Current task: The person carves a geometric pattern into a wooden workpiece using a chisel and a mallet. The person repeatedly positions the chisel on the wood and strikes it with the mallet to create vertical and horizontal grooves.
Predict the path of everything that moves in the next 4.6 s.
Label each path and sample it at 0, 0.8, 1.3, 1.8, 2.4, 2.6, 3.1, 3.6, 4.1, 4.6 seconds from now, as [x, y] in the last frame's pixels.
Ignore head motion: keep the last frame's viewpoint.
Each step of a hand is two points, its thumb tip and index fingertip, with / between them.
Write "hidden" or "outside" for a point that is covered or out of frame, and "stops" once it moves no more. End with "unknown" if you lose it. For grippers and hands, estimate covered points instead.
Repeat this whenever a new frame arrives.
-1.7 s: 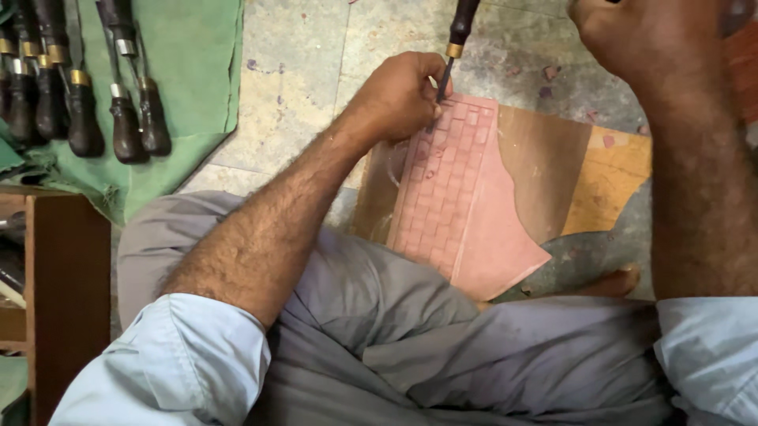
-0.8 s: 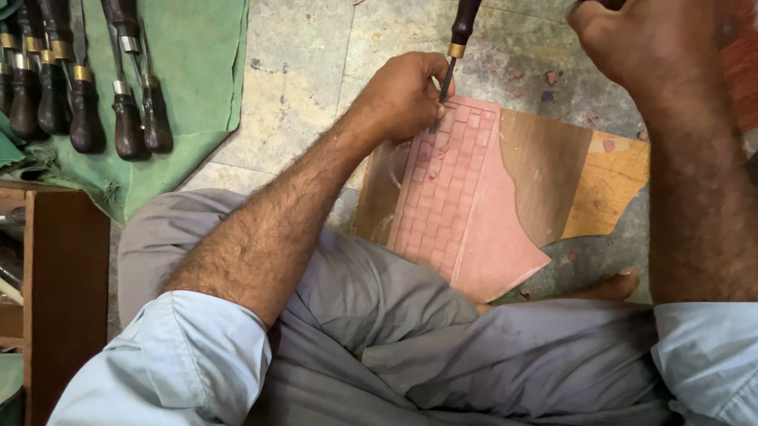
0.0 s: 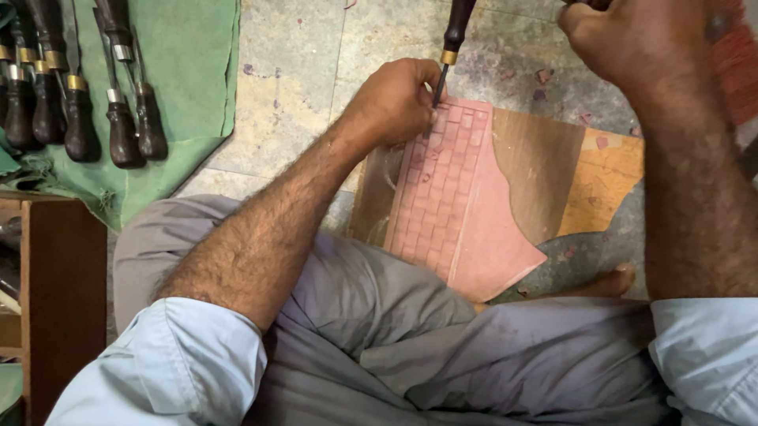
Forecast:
dark-handled chisel with brass ferrule: [449, 57] [451, 64] [449, 61] [449, 66] [396, 33] [304, 41] [328, 40] [418, 79] [445, 98] [452, 110]
dark wooden mallet: [595, 4] [584, 7] [583, 13] [581, 18] [606, 85] [620, 109] [620, 109] [616, 97] [627, 74] [693, 120]
left hand: [426, 107]/[437, 99] [421, 100]/[439, 102] [432, 113]/[439, 106] [432, 121]/[437, 114] [420, 126]/[419, 111] [374, 131]/[369, 114] [370, 113]/[371, 98] [420, 142]/[421, 134] [444, 144]/[448, 137] [448, 150]/[452, 139]
right hand: [588, 14]/[599, 10] [570, 21]/[590, 11] unknown

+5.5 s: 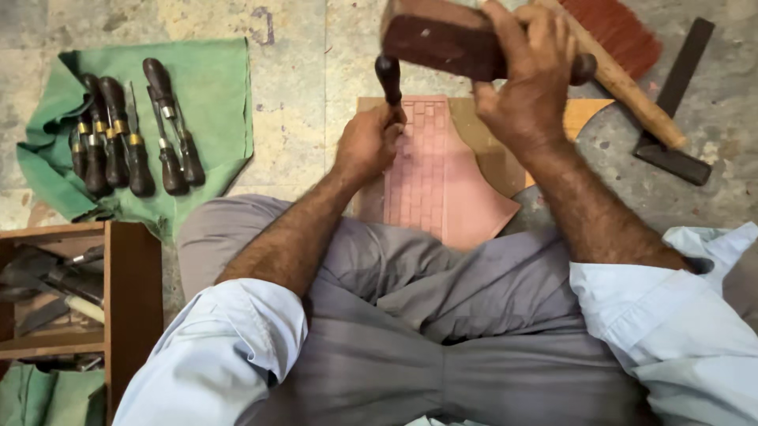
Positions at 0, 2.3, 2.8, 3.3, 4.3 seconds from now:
dark-handled chisel with brass ferrule: [393, 97] [389, 67] [382, 70] [381, 61] [375, 35]
left hand: [392, 124]/[394, 123] [386, 104]/[392, 98] [386, 109]/[388, 102] [387, 107]/[387, 101] [391, 83]/[394, 72]

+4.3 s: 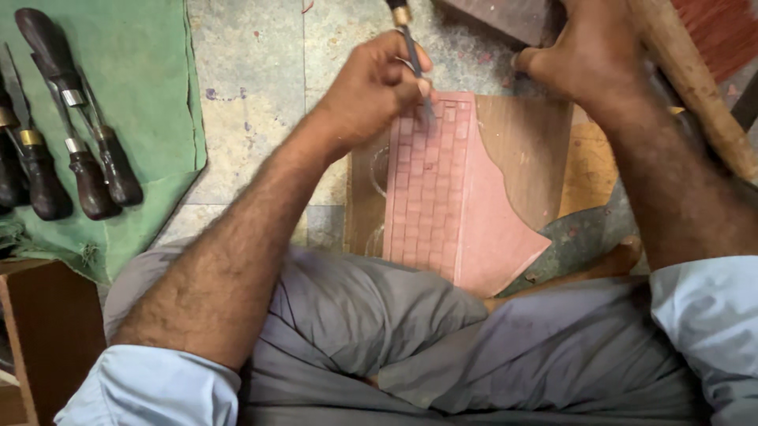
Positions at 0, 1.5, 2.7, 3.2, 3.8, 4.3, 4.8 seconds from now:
dark-handled chisel with brass ferrule: [402, 17] [388, 79] [381, 91] [378, 91] [394, 113] [396, 111] [398, 97]
dark wooden mallet: [521, 18] [610, 2] [621, 54] [633, 56] [575, 86] [615, 71] [596, 56]
left hand: [420, 90]/[425, 75] [397, 116]/[400, 112] [398, 130]/[396, 123] [400, 127]/[397, 119] [403, 138]/[401, 135] [407, 141]/[407, 137] [405, 131]/[403, 120]
right hand: [523, 59]/[543, 11] [579, 16]/[616, 23] [586, 99]/[707, 22] [597, 106]/[740, 18] [581, 108]/[637, 39] [591, 99]/[709, 18] [587, 90]/[638, 10]

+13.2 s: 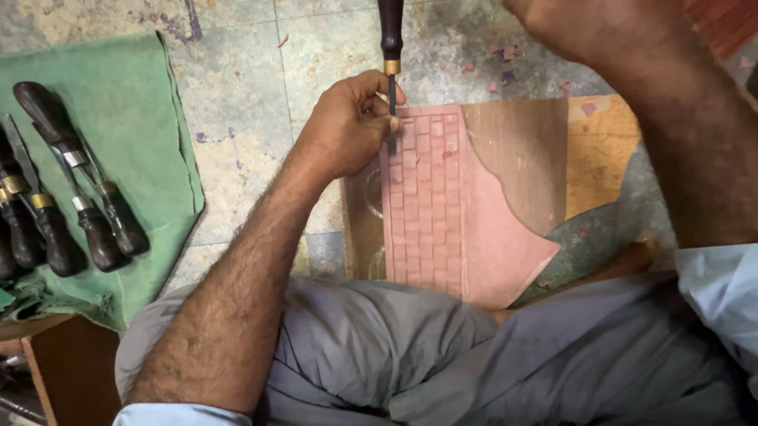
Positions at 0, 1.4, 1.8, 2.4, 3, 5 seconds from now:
dark-handled chisel with brass ferrule: [392, 66] [393, 65] [390, 68] [392, 69] [390, 69] [453, 72]
left hand: [398, 121]/[401, 105] [398, 123]/[399, 110] [398, 123]/[401, 111] [396, 123]/[400, 111] [390, 122]/[393, 113] [421, 104]/[421, 101]

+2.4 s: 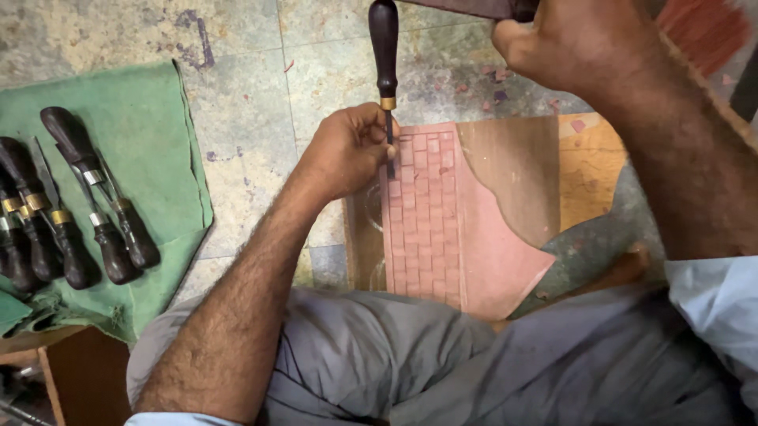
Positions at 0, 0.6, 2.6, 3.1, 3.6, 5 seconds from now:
dark-handled chisel with brass ferrule: [387, 101] [386, 100] [445, 102] [427, 91] [486, 118] [516, 83]
dark wooden mallet: hidden outside hidden hidden [527, 55] [527, 55]
left hand: [392, 148]/[395, 138] [387, 148]/[390, 140] [416, 131]/[417, 129] [408, 128]/[409, 145] [410, 140]/[403, 133] [420, 166]/[394, 167]

